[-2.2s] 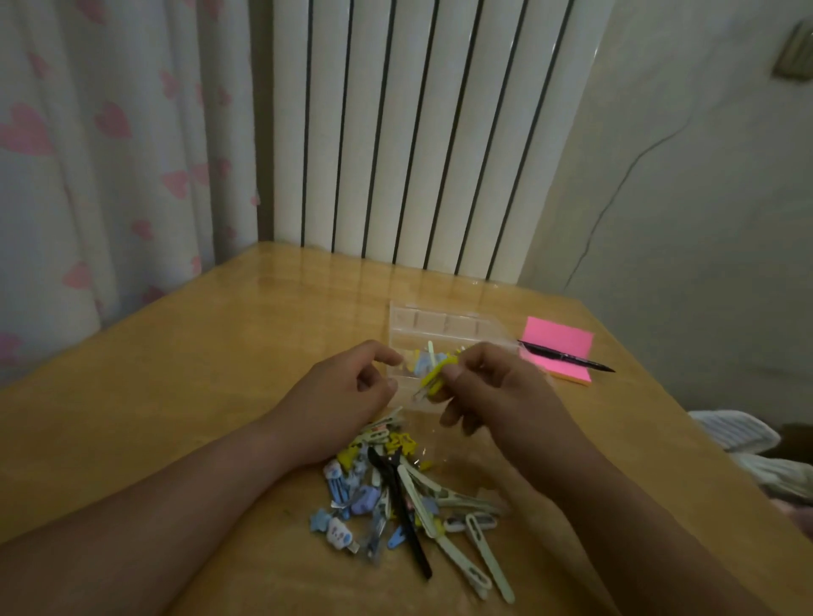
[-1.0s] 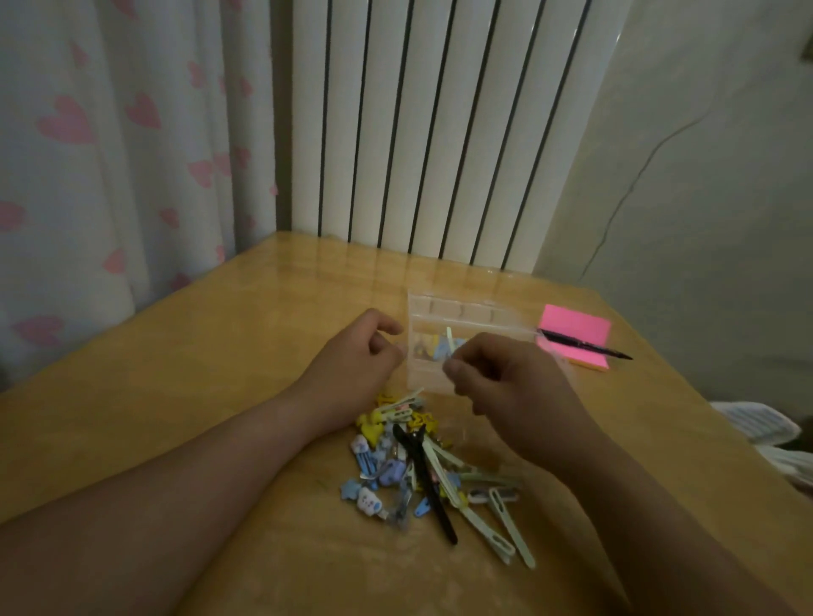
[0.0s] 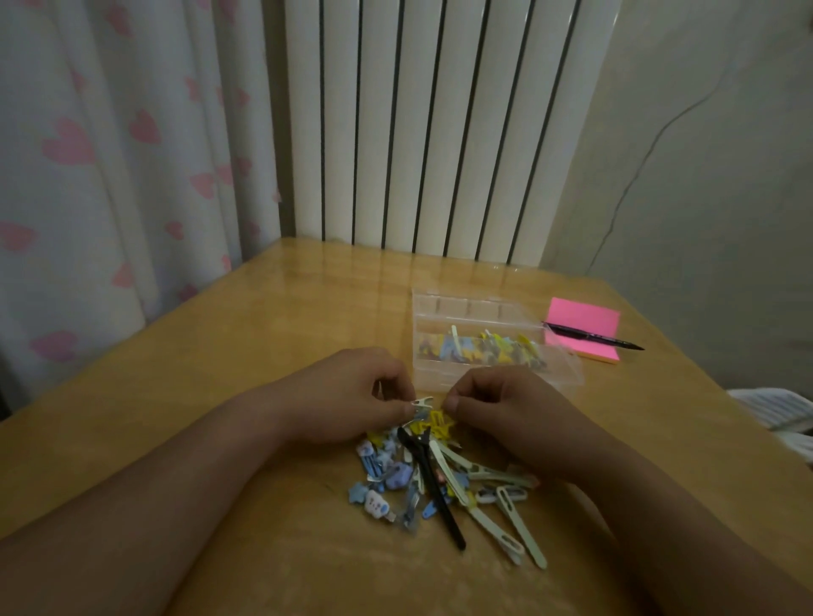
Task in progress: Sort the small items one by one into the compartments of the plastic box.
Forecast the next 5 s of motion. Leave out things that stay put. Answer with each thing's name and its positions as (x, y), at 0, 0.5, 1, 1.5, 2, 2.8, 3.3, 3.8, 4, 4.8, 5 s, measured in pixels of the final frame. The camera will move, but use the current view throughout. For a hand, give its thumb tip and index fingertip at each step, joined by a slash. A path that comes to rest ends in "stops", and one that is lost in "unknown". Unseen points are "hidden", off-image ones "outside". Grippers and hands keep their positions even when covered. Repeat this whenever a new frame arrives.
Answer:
small cream hair clip: (420, 404) (429, 371) (461, 336) (428, 362) (412, 373) stops
small yellow hair clip: hidden hidden hidden hidden (435, 422) (443, 429) (531, 309) (533, 345) hidden hidden hidden
left hand: (416, 409)/(414, 405) (429, 373)/(433, 374) (404, 361)/(418, 338) (398, 355)/(409, 336) (388, 348)/(404, 337) (399, 359)/(418, 341) (411, 365)/(429, 358) (412, 366)/(429, 355) (411, 363)/(430, 353) (385, 352)/(403, 340) (389, 357)/(409, 342)
right hand: (450, 399)/(450, 414) (446, 376)/(442, 378) (467, 338)/(474, 336) (438, 351)/(439, 359) (447, 345)/(439, 352) (458, 398)/(434, 399) (541, 302)/(537, 307) (554, 325)/(546, 327) (553, 312)/(540, 308) (410, 395)/(409, 408) (409, 403)/(414, 412)

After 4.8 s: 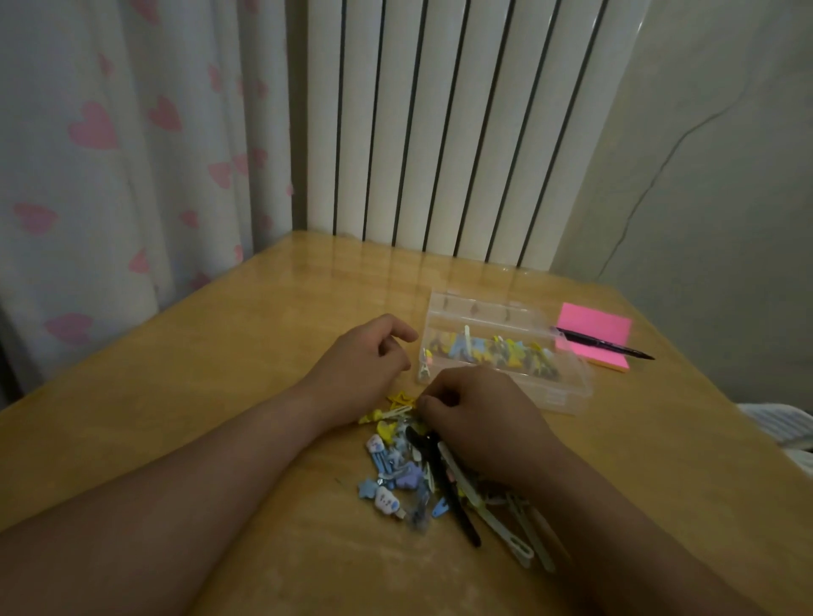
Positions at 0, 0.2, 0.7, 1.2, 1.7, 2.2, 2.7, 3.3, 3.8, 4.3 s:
thin yellow hair clip: (401, 400) (401, 400) (401, 400) (420, 421) (461, 345) (443, 378) stops
yellow beaded hair clip: (373, 415) (373, 415) (373, 415) (373, 415) (373, 415) (373, 415) (358, 430) (501, 309) (447, 348) (439, 364)
left hand: (397, 349)/(415, 338) (401, 354)/(421, 341) (403, 363)/(433, 362) (405, 362)/(436, 363) (409, 361)/(440, 359) (406, 352)/(429, 338) (375, 325)/(404, 329) (418, 360)/(438, 359) stops
right hand: (422, 394)/(420, 407) (420, 402)/(425, 410) (425, 411)/(429, 416) (430, 425)/(429, 420) (467, 343)/(471, 336) (463, 329)/(461, 335) (367, 426)/(372, 423) (503, 324)/(501, 330) (457, 361)/(458, 367) (483, 340)/(479, 347)

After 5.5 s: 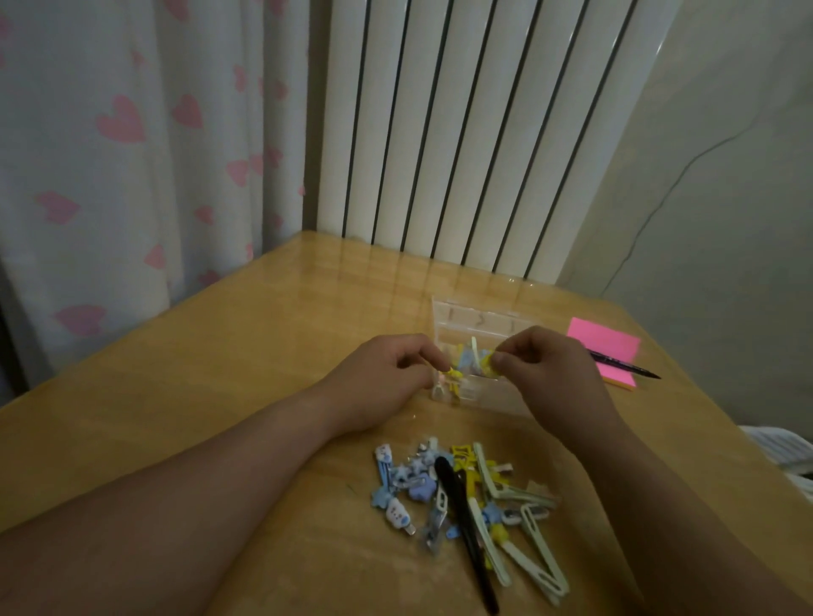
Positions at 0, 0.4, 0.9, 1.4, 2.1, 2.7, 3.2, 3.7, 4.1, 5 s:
hair clip with yellow ornament: (488, 363) (455, 370) (453, 376) hidden hidden hidden hidden hidden hidden hidden
yellow openwork hair clip: (462, 456) (462, 456) (462, 456) (460, 451) (484, 355) (453, 380) hidden hidden hidden hidden
pale green hair clip: (484, 470) (484, 470) (484, 470) (484, 470) (484, 470) (484, 470) (482, 479) (499, 371) (500, 380) (483, 391)
right hand: (497, 356)/(499, 359) (461, 358)/(465, 379) (475, 362)/(473, 373) (457, 454)/(456, 436) (490, 360)/(489, 362) (500, 351)/(490, 352) (500, 471)/(477, 464) (503, 378)/(502, 378) (508, 381)/(507, 386) (501, 398)/(488, 394)

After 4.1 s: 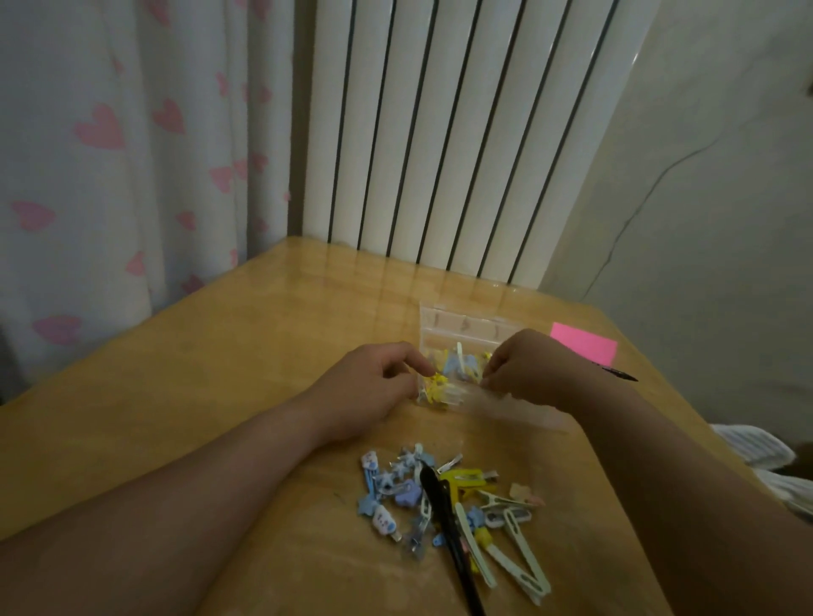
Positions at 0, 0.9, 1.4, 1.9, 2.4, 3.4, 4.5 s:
pale green hair clip: (484, 385) (467, 396) (467, 396) (467, 396) hidden hidden hidden
wide yellow hair clip: (465, 478) (465, 478) (462, 482) (486, 369) (469, 392) (469, 394) hidden
pale green clip with pink tip: (507, 500) (507, 500) (507, 500) (507, 500) (507, 500) (507, 500) (481, 482)
right hand: (492, 386)/(491, 391) (484, 404)/(471, 400) (471, 479)/(471, 475) (499, 377)/(501, 380) (486, 384)/(485, 393) (507, 378)/(502, 377) (495, 477)/(488, 479)

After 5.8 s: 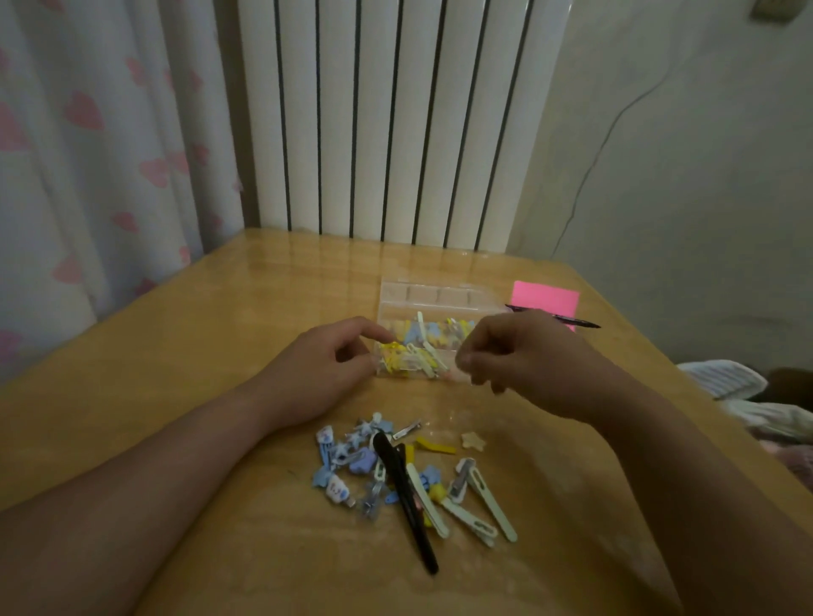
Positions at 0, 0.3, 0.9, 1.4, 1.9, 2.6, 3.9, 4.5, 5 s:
beige star hair clip: (473, 441) (474, 420) (446, 414) (481, 327) (445, 348) hidden hidden hidden hidden
long pale green hair clip: (493, 503) (493, 503) (493, 503) (493, 503) (493, 503) (496, 509) (471, 338) (450, 356) (446, 359)
right hand: (463, 359)/(460, 364) (465, 440)/(462, 425) (451, 420)/(450, 414) (485, 315)/(482, 318) (451, 351)/(448, 351) (466, 474)/(472, 457) (471, 338)/(475, 347) (458, 357)/(470, 366) (460, 325)/(470, 350)

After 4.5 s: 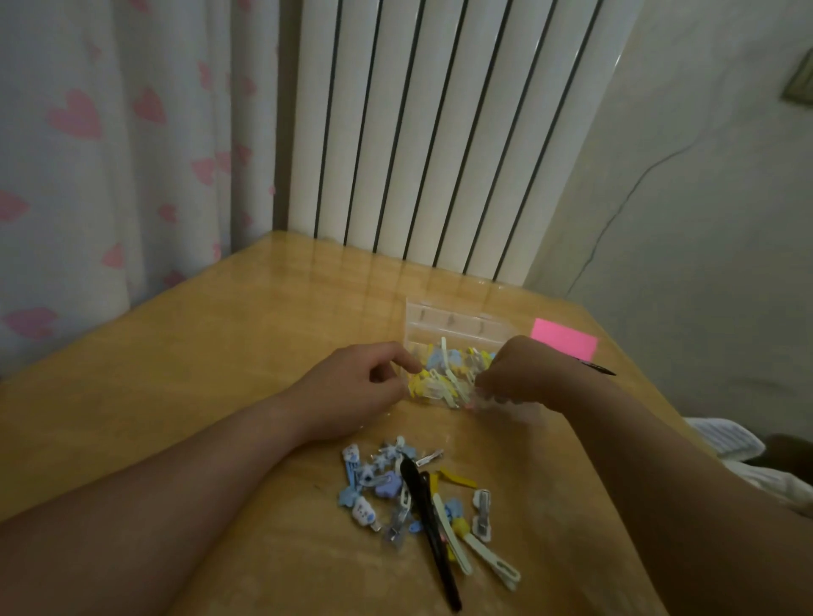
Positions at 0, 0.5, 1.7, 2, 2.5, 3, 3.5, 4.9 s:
white and grey hair clip: (481, 514) (481, 514) (483, 432) (522, 350) (490, 386) (489, 393) stops
right hand: (480, 389)/(490, 400) (492, 361)/(499, 386) (492, 440)/(492, 451) (522, 354)/(523, 370) (495, 389)/(505, 393) (495, 389)/(502, 392) (512, 365)/(508, 376) (497, 371)/(499, 374)

